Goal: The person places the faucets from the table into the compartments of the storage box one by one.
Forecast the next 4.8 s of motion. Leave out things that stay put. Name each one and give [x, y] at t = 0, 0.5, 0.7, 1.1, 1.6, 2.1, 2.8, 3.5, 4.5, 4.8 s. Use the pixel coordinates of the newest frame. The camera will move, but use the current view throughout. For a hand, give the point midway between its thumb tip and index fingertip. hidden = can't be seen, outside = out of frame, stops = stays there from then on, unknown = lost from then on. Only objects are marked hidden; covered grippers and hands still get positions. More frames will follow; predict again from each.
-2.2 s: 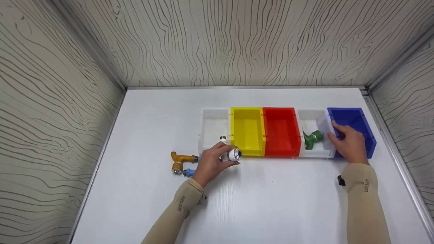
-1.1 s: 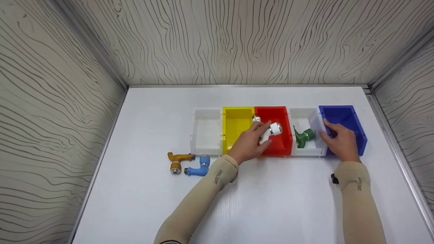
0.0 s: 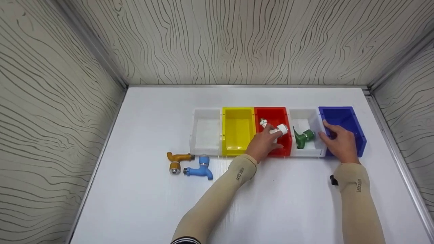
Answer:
white faucet: [273, 129] [272, 130] [272, 131] [271, 131] [270, 131] [269, 132] [269, 133] [269, 134] stops
left hand: [289, 147] [283, 148] [281, 149] [277, 148] [276, 148] [276, 149] [274, 150] [275, 151] [281, 154] [262, 158]

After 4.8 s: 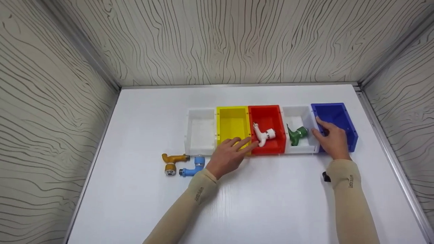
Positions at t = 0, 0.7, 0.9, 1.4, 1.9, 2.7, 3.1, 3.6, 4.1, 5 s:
blue faucet: [195, 169] [195, 169] [199, 170] [199, 170] [203, 158] [213, 146] [213, 141] [210, 139] [213, 138] [232, 129]
left hand: [257, 156] [208, 170] [208, 171] [205, 175] [208, 169] [217, 158] [220, 151] [220, 151] [225, 149] [247, 146]

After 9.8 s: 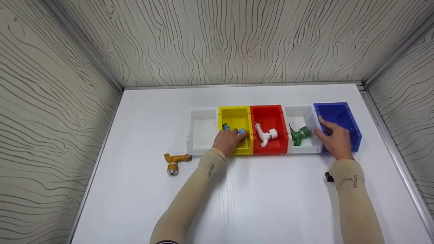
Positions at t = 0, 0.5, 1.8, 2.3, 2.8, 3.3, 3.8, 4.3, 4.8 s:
orange faucet: [175, 161] [175, 161] [175, 161] [176, 161] [176, 161] [169, 158] [170, 149] [174, 143] [172, 143]
left hand: [247, 145] [244, 146] [181, 170] [183, 174] [185, 171] [176, 169] [177, 161] [180, 154] [181, 153]

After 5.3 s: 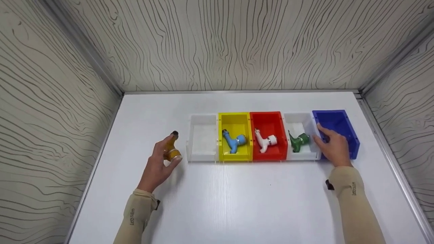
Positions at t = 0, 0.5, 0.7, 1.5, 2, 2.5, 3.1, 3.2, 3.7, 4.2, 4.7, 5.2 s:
orange faucet: [172, 147] [175, 147] [174, 146] [171, 142] [174, 141] [173, 141] [182, 140] [185, 139] [198, 133] [202, 135] stops
left hand: [183, 154] [188, 158] [188, 160] [188, 152] [189, 154] [188, 151] [194, 148] [197, 147] [210, 143] [214, 144] stops

